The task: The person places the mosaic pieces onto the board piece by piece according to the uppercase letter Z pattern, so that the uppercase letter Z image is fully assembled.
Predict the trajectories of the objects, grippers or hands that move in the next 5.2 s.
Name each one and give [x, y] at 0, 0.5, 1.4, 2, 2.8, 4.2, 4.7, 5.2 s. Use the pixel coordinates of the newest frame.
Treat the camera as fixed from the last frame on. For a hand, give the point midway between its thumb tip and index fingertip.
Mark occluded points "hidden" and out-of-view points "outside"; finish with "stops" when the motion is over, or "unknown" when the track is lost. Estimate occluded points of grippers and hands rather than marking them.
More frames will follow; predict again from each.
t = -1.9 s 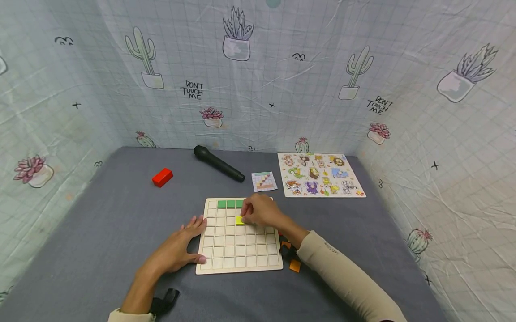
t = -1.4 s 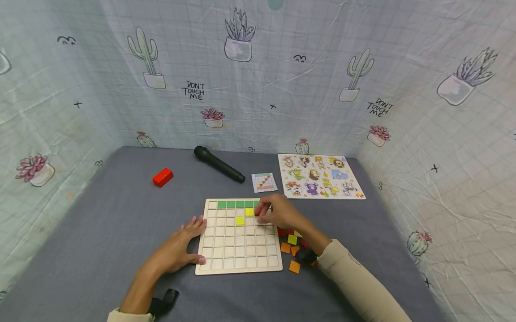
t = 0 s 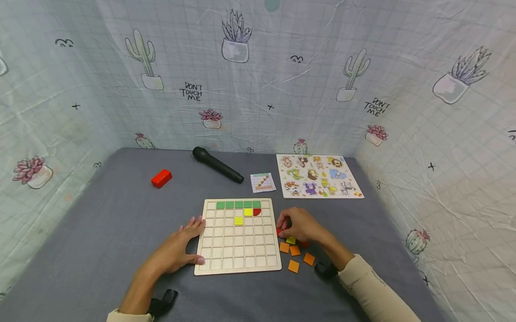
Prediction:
red quarter-circle tile: [280, 231] [274, 223] [250, 219] stops
red quarter-circle tile: hidden hidden hidden hidden hidden [291, 232] [287, 224] [273, 222]
right hand: [278, 233] [272, 225] [252, 219] [244, 219] [249, 220] [289, 233] [285, 228] [270, 223]

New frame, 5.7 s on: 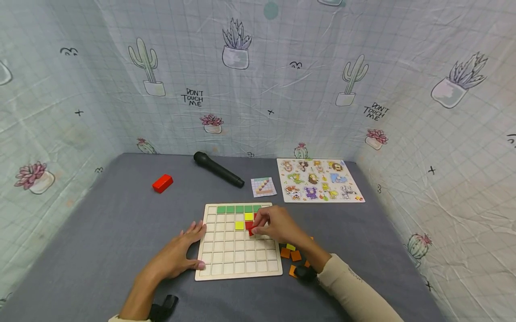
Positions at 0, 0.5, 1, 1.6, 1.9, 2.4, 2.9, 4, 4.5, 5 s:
red quarter-circle tile: [252, 231] [241, 234] stops
yellow square tile: [300, 238] [300, 238] [300, 238] [300, 238] [300, 238] [300, 238] [296, 236] [249, 233] [234, 233] [230, 235]
right hand: [252, 231] [241, 234] [236, 235] [252, 231] [274, 231] [297, 240] [293, 236] [246, 232] [231, 234] [228, 235]

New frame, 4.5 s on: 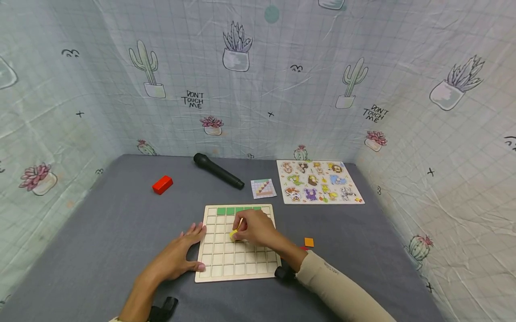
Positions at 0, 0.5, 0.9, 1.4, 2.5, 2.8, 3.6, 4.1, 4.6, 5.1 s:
red quarter-circle tile: [305, 249] [305, 249] [305, 249] [305, 249] [305, 249] [303, 250] [300, 249] [284, 247] [264, 246] [245, 249]
right hand: [231, 235] [228, 236] [226, 238] [240, 230] [291, 243] [299, 250] [295, 248] [282, 248] [263, 249] [245, 251]

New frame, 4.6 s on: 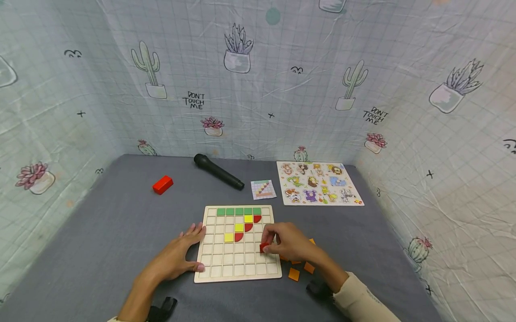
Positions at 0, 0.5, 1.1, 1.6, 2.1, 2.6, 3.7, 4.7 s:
red quarter-circle tile: [264, 247] [245, 250] [231, 249] [222, 247] [229, 246] stops
right hand: [262, 249] [245, 251] [230, 249] [222, 247] [228, 246] [227, 249] [280, 241] [285, 246]

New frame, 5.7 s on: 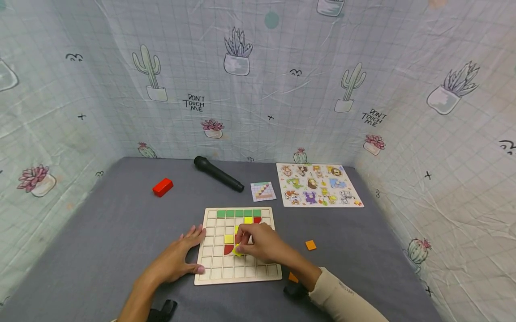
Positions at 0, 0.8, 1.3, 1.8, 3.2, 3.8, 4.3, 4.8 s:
yellow square tile: [238, 250] [222, 250] [218, 252] stops
right hand: [235, 249] [222, 249] [217, 251] [218, 250] [257, 247] [281, 256] [281, 259] [279, 254]

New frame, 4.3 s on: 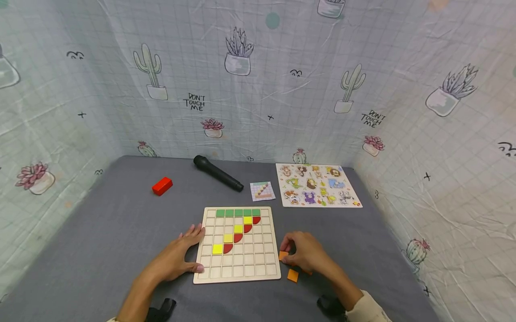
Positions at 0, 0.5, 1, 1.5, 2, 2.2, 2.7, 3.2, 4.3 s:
orange square tile: [283, 256] [282, 252] [264, 248] [239, 254] [224, 255] [221, 255] [216, 260] stops
right hand: [281, 259] [278, 253] [264, 248] [239, 255] [223, 254] [220, 255] [216, 259] [220, 259] [281, 256]

